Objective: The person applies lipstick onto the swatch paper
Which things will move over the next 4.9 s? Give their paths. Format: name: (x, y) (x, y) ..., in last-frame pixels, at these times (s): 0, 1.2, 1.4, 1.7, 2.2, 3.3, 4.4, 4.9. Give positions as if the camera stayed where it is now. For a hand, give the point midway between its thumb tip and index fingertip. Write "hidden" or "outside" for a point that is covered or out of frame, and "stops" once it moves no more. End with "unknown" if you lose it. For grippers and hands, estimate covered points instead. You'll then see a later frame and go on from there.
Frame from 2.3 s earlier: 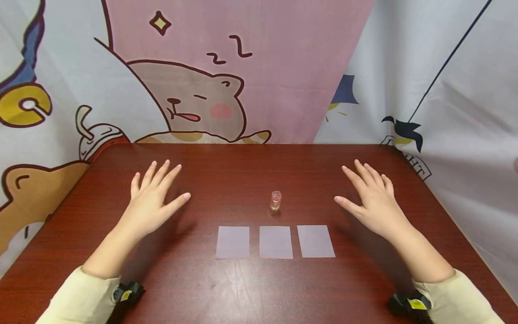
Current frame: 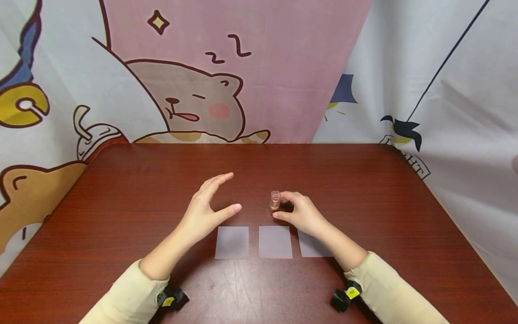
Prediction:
gold lipstick tube with red tip: (274, 204) (276, 204) (276, 203) (278, 203) (281, 209) (278, 217) (276, 214) (276, 213)
clear plastic lipstick cap: (275, 198) (275, 196) (275, 195) (277, 194) (278, 200) (272, 209) (269, 207) (268, 206)
left hand: (242, 191) (266, 193) (267, 193) (270, 195) (274, 199) (278, 209) (274, 208) (272, 207)
right hand: (280, 208) (279, 209) (281, 208) (283, 208) (287, 213) (283, 223) (283, 218) (283, 217)

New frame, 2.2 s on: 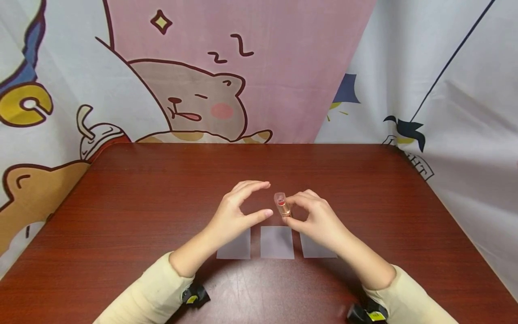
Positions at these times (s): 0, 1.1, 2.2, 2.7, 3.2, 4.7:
clear plastic lipstick cap: (280, 200) (275, 209) (271, 207) (270, 207) hidden (237, 177)
left hand: (277, 199) (280, 210) (276, 208) (274, 208) unknown
right hand: (289, 213) (285, 223) (285, 218) (285, 217) (285, 216) (289, 213)

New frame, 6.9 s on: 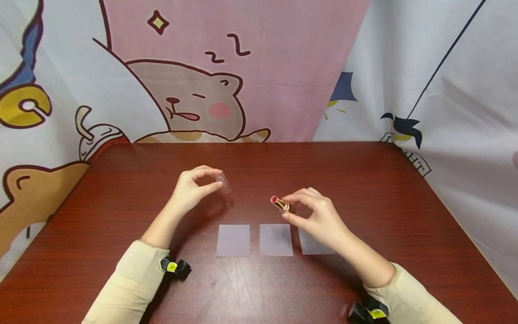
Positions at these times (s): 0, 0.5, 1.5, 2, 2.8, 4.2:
clear plastic lipstick cap: (224, 184) (223, 188) (223, 192) stops
left hand: (227, 179) (227, 184) (227, 189) (227, 190) (228, 192) (229, 185)

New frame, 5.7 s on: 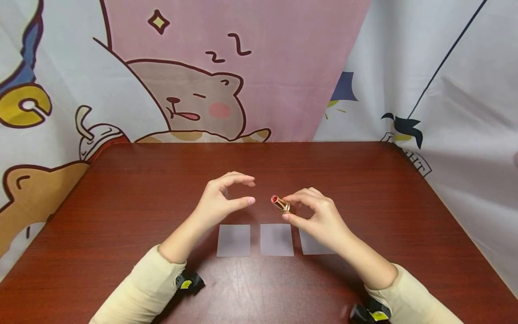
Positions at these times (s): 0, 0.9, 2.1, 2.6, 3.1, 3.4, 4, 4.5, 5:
gold lipstick tube with red tip: (282, 204) (280, 206) (277, 211) (276, 211) (275, 213) (275, 213) stops
left hand: (260, 191) (275, 203) (280, 210) stops
right hand: (289, 210) (286, 212) (282, 216) (282, 217) (282, 219) stops

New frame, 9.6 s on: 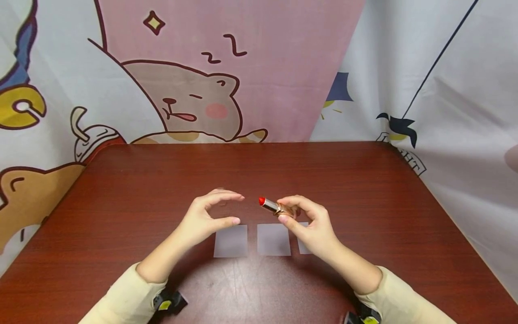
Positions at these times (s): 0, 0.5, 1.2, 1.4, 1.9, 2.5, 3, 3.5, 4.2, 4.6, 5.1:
gold lipstick tube with red tip: (275, 208) (273, 209) (265, 217) (262, 220) (255, 224) (248, 227) (245, 229) stops
left hand: (246, 211) (242, 224) (235, 241) stops
right hand: (285, 211) (283, 213) (275, 220) (271, 222) (264, 225) (254, 227) (251, 229) (249, 229) (246, 232) stops

